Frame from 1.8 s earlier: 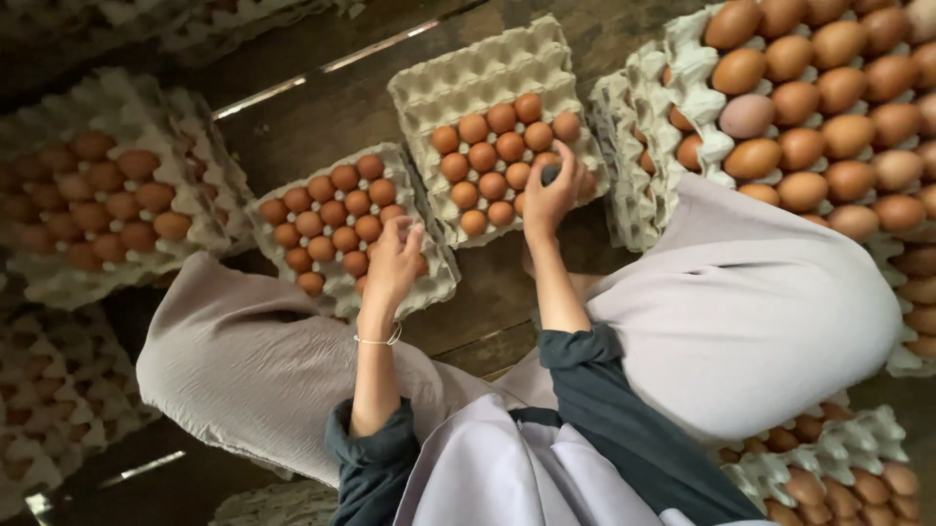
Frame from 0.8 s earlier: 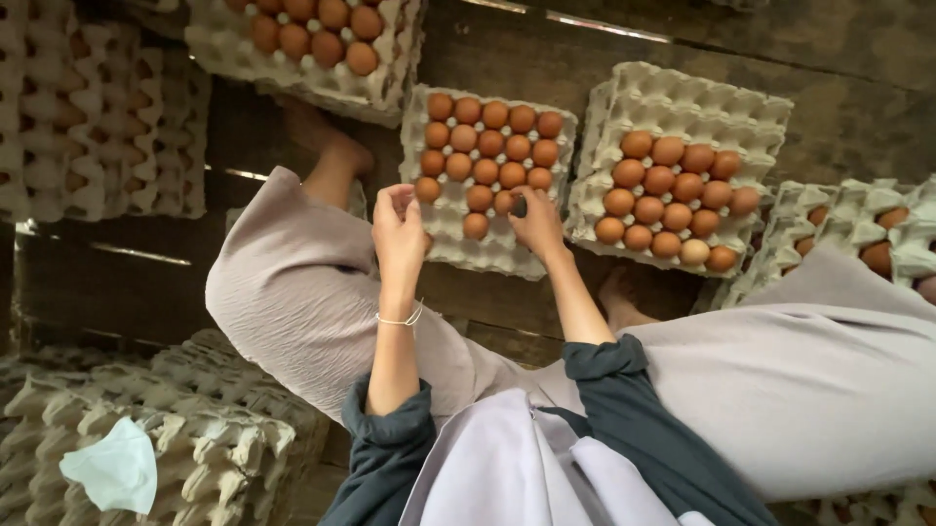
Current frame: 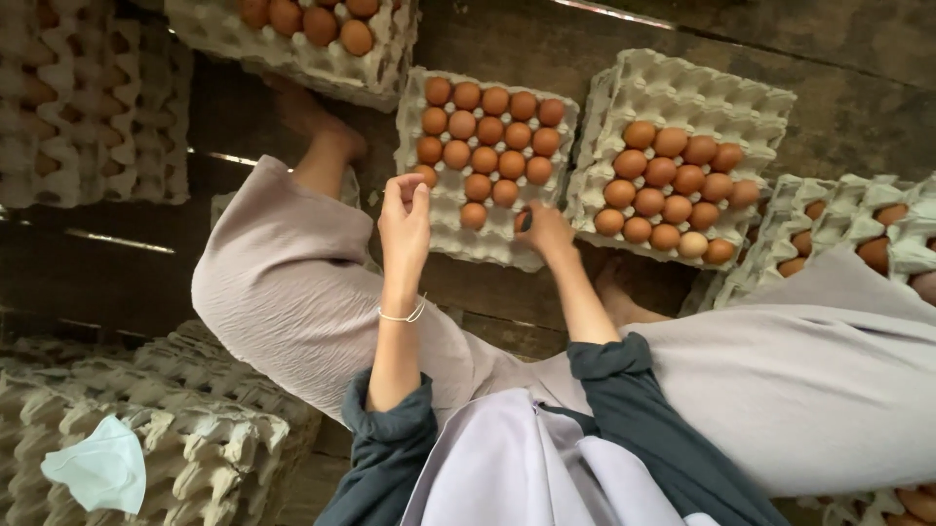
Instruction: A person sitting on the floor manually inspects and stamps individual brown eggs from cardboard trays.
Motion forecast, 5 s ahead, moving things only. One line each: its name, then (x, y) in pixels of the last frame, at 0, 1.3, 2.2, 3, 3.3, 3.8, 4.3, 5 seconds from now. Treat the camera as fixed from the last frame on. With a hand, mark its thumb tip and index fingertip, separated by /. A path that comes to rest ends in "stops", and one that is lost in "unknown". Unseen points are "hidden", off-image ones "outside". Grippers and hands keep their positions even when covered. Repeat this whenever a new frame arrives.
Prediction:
dark scrubbing pad: (525, 221) (568, 175) (491, 176) (518, 152) (526, 146) (519, 149) (486, 163) (494, 168)
brown egg: (522, 222) (520, 170) hidden hidden (494, 160) hidden hidden (478, 142)
left hand: (424, 187)/(425, 179) (497, 120)/(507, 144) (473, 145)/(497, 152) (505, 153)/(505, 162) (495, 128)/(471, 127) (493, 146)/(499, 159) (466, 125)/(474, 145) (468, 126)/(468, 135)
right hand: (516, 238)/(526, 210) (534, 184)/(554, 151) (493, 179)/(480, 140) (520, 158)/(508, 113) (523, 161)/(514, 117) (516, 160)/(508, 110) (475, 165)/(474, 114) (483, 170)/(487, 121)

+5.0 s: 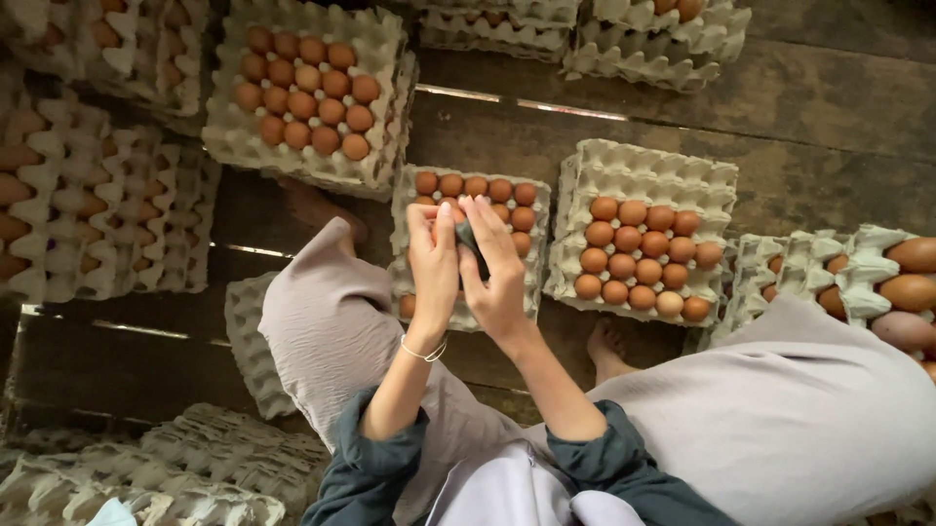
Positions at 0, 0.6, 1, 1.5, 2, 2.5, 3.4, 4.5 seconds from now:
dark scrubbing pad: (468, 240) (483, 222) (487, 222) (462, 240) (485, 227) (462, 242) (457, 245) (494, 220)
brown egg: (453, 219) (449, 225) (465, 236) (441, 221) hidden hidden hidden (484, 248)
left hand: (447, 207)/(449, 215) (474, 207)/(447, 201) (481, 226)/(476, 226) (441, 205)/(434, 206) (474, 217)/(491, 222) (443, 204)/(449, 210) (439, 203)/(454, 220) (479, 222)/(485, 232)
right hand: (459, 242)/(459, 202) (478, 230)/(479, 187) (490, 230)/(481, 187) (456, 245)/(452, 201) (485, 234)/(477, 194) (455, 244)/(449, 205) (448, 246)/(445, 209) (490, 229)/(488, 187)

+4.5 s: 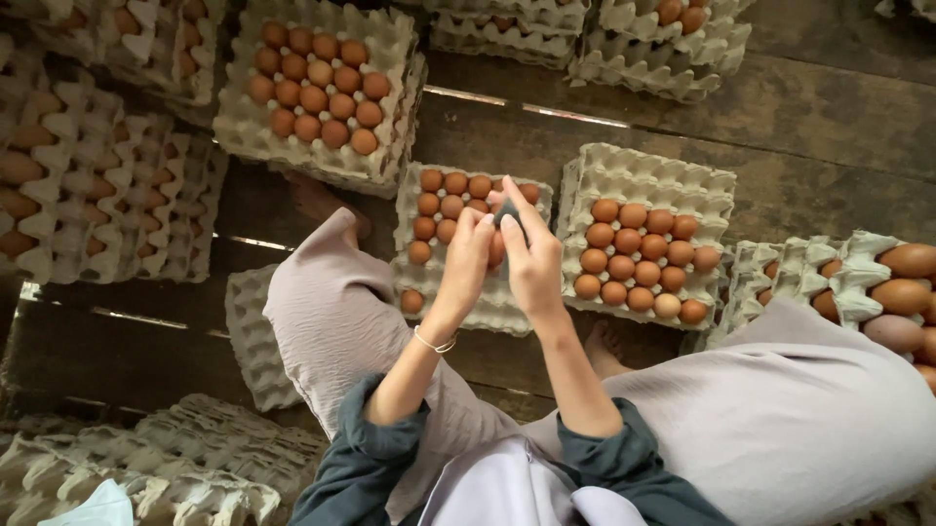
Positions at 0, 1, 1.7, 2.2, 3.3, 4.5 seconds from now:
dark scrubbing pad: (507, 213) (510, 216) (511, 221) (485, 232) (489, 233) (516, 219)
brown egg: (494, 244) (489, 238) (495, 244) (472, 217) hidden (502, 243)
left hand: (491, 218)/(496, 229) (482, 216)/(497, 219) (493, 216)/(507, 232) (457, 192)/(469, 214) (479, 202)/(489, 216) (501, 221)/(506, 227)
right hand: (504, 222)/(503, 181) (510, 219)/(504, 183) (509, 223)/(505, 185) (475, 236)/(480, 197) (480, 236)/(480, 197) (513, 223)/(507, 190)

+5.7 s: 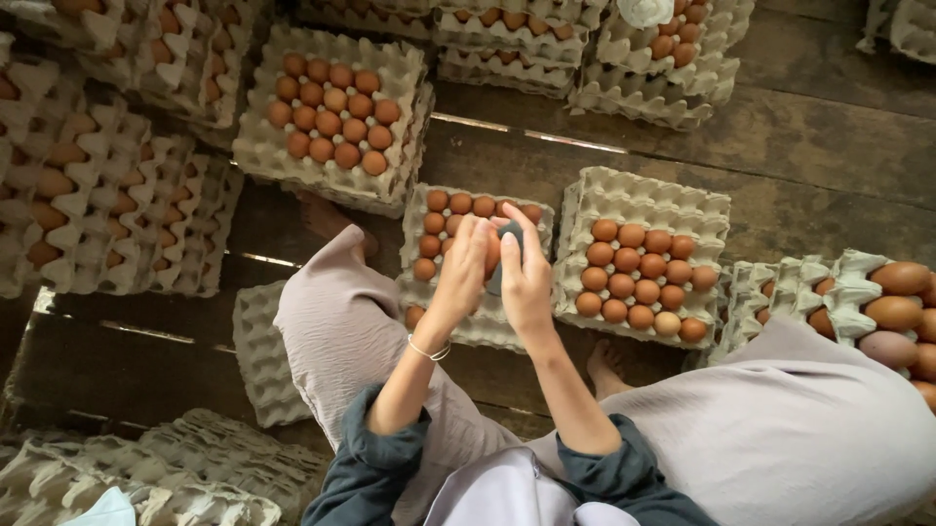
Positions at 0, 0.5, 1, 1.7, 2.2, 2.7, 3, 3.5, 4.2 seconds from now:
dark scrubbing pad: (509, 235) (505, 244) (537, 242) (764, 343) (691, 351) (685, 342) (694, 324) (690, 317) (721, 327)
brown egg: (491, 248) (501, 257) (509, 265) (605, 282) (641, 314) (669, 316) (677, 317) (682, 318) (693, 325)
brown egg: (692, 330) (692, 330) (692, 330) (692, 330) (682, 344) (687, 337) (694, 314) stops
left hand: (486, 216)/(496, 232) (497, 230)/(507, 216) (524, 243)/(518, 251) (614, 263)/(610, 260) (646, 318)/(634, 292) (674, 330)/(670, 295) (673, 334)/(674, 301) (681, 335)/(675, 301) (677, 341)/(691, 313)
right hand: (506, 236)/(502, 204) (495, 244)/(493, 211) (526, 241)/(512, 210) (770, 311)/(780, 303) (681, 352)/(691, 336) (671, 337)/(690, 327) (679, 320)/(701, 309) (671, 315)/(695, 302) (711, 322)/(722, 315)

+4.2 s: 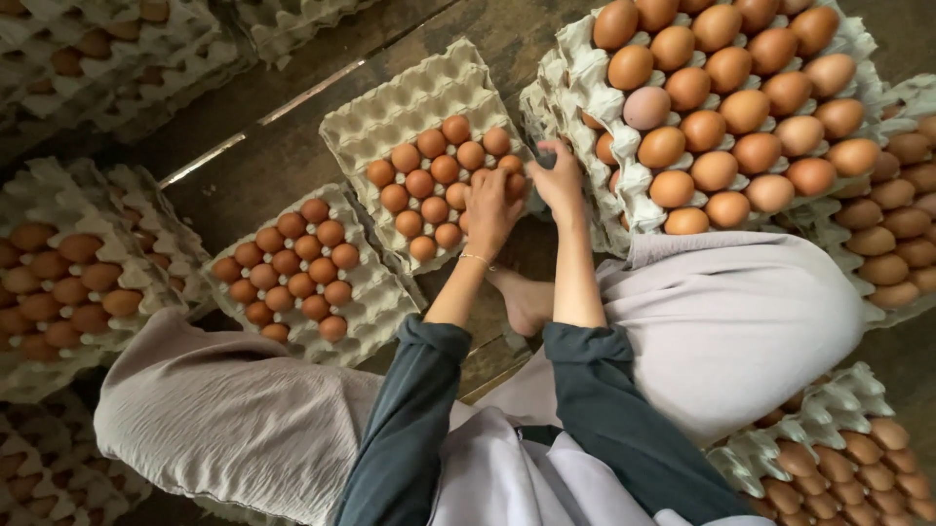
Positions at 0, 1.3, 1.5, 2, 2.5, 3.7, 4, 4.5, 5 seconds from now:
dark scrubbing pad: (546, 158) (541, 208) (551, 185) (516, 170) (379, 216) (337, 270) (332, 267) (341, 196) (190, 306)
brown egg: (338, 292) (338, 292) (338, 292) (338, 292) (338, 292) (326, 272) (326, 262) (329, 231) (309, 240)
left hand: (521, 203)/(510, 170) (450, 236)/(449, 218) (430, 239)/(427, 220) (367, 277)/(354, 267) (330, 306)/(317, 302) (291, 314)/(282, 311) (309, 259)/(318, 245) (293, 231)/(321, 216) (189, 233)/(222, 241)
right hand: (532, 162)/(541, 144) (531, 177)/(538, 184) (541, 163)/(548, 162) (504, 169)/(514, 158) (356, 226)/(354, 204) (329, 293)/(315, 259) (312, 297)/(301, 263) (312, 182)/(338, 144) (206, 309)/(121, 287)

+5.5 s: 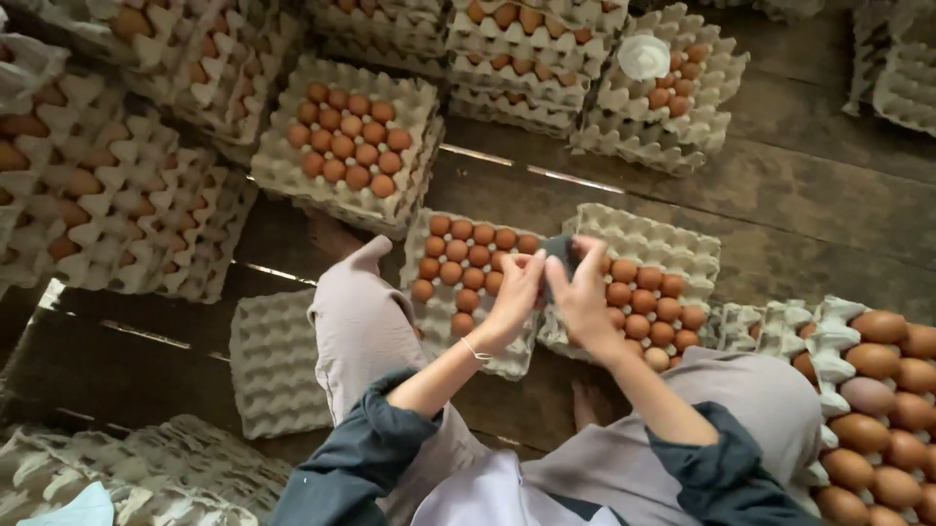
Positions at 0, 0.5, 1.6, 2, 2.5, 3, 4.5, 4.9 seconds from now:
dark scrubbing pad: (559, 257) (559, 259) (527, 283) (544, 269) (525, 282) (539, 274) (527, 274) (526, 288)
brown egg: (555, 291) (543, 284) hidden hidden hidden (522, 285) hidden (499, 267)
left hand: (542, 253)/(533, 262) (546, 267)/(539, 267) (507, 250)/(507, 261) (525, 268)/(532, 282) (508, 247)/(513, 257) (524, 264)/(508, 267) (518, 251)/(541, 266) (526, 258)/(504, 256)
right hand: (547, 261)/(573, 237) (552, 260)/(547, 244) (518, 288)/(526, 256) (540, 275)/(531, 258) (518, 291)/(519, 259) (532, 283)/(529, 257) (536, 280)/(525, 248) (526, 284)/(523, 261)

